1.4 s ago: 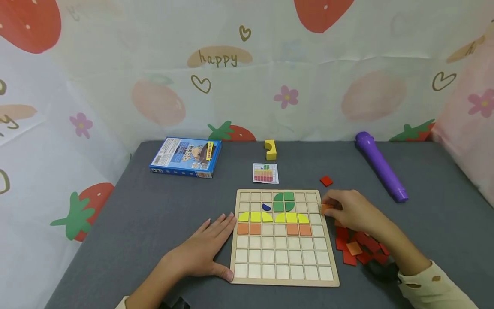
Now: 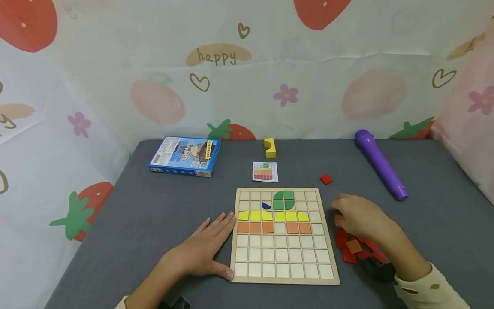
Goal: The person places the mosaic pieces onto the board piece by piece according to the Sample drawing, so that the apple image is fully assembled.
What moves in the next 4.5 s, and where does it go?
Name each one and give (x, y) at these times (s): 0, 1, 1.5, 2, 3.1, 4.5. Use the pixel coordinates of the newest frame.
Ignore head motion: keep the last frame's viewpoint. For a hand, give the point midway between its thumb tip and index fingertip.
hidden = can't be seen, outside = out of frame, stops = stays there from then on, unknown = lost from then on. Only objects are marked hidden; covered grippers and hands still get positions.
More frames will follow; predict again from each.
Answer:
orange square tile: (340, 219) (278, 228) stops
orange square tile: (357, 216) (357, 216) (357, 216) (357, 214) (319, 219) (241, 240)
right hand: (320, 214) (275, 225) (270, 234) (339, 212) (314, 214) (242, 234)

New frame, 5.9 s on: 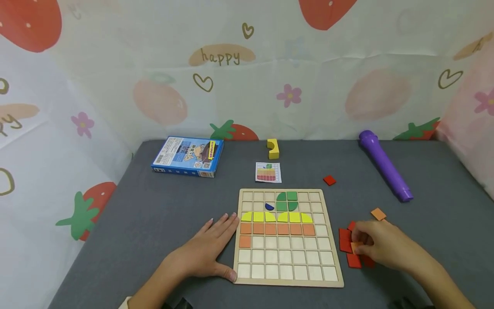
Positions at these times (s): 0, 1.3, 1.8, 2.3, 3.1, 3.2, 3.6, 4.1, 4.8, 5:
orange square tile: (357, 247) (275, 243) (256, 240) stops
orange square tile: (409, 256) (409, 256) (409, 256) (409, 256) (407, 254) (407, 254) (405, 251) (397, 249) (401, 260) (401, 260)
right hand: (343, 243) (272, 235) (255, 233) (261, 240) (378, 240) (384, 244) (385, 244) (378, 237) (383, 253) (380, 253)

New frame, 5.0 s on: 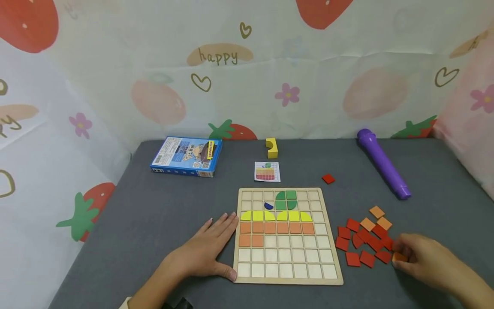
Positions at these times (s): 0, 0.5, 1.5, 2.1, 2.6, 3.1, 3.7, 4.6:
orange square tile: (399, 257) (381, 252) (285, 239) (269, 240) stops
orange square tile: (367, 224) (367, 224) (367, 224) (367, 224) (366, 223) (365, 222) (362, 221) (312, 232)
right hand: (378, 250) (365, 247) (277, 237) (263, 237) (326, 220) (352, 219) (349, 215) (304, 226)

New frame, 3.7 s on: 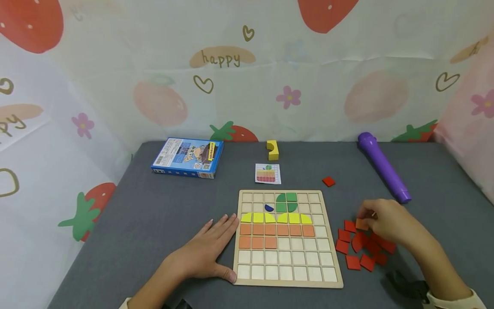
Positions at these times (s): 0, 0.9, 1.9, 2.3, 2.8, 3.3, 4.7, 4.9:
orange square tile: (362, 224) (312, 234) (284, 243) stops
orange square tile: (377, 215) (377, 215) (377, 215) (375, 214) (373, 212) (370, 213) (312, 237) (299, 243)
right hand: (349, 218) (304, 228) (287, 238) (339, 216) (358, 214) (353, 211) (302, 237) (292, 241)

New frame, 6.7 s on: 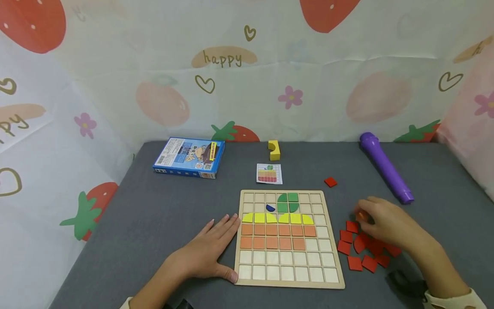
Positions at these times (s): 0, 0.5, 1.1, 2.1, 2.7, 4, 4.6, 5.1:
orange square tile: (362, 216) (337, 232) (325, 245) (326, 244) (313, 240) (312, 244) stops
red square tile: (330, 182) (330, 182) (330, 182) (330, 182) (330, 182) (330, 182) (337, 200) (317, 219)
right hand: (347, 216) (322, 232) (312, 242) (313, 240) (303, 241) (330, 191) (326, 201) (307, 217)

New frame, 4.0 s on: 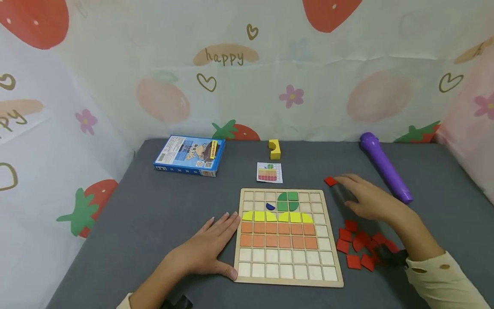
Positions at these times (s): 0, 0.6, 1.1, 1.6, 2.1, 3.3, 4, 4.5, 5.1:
red square tile: (330, 181) (337, 199) (317, 218) (282, 240) (248, 255) stops
red square tile: (343, 245) (343, 245) (343, 245) (343, 245) (343, 245) (343, 245) (343, 245) (315, 249) (263, 257)
right hand: (330, 191) (326, 200) (307, 216) (275, 238) (247, 250) (330, 242) (330, 243) (303, 246) (260, 252)

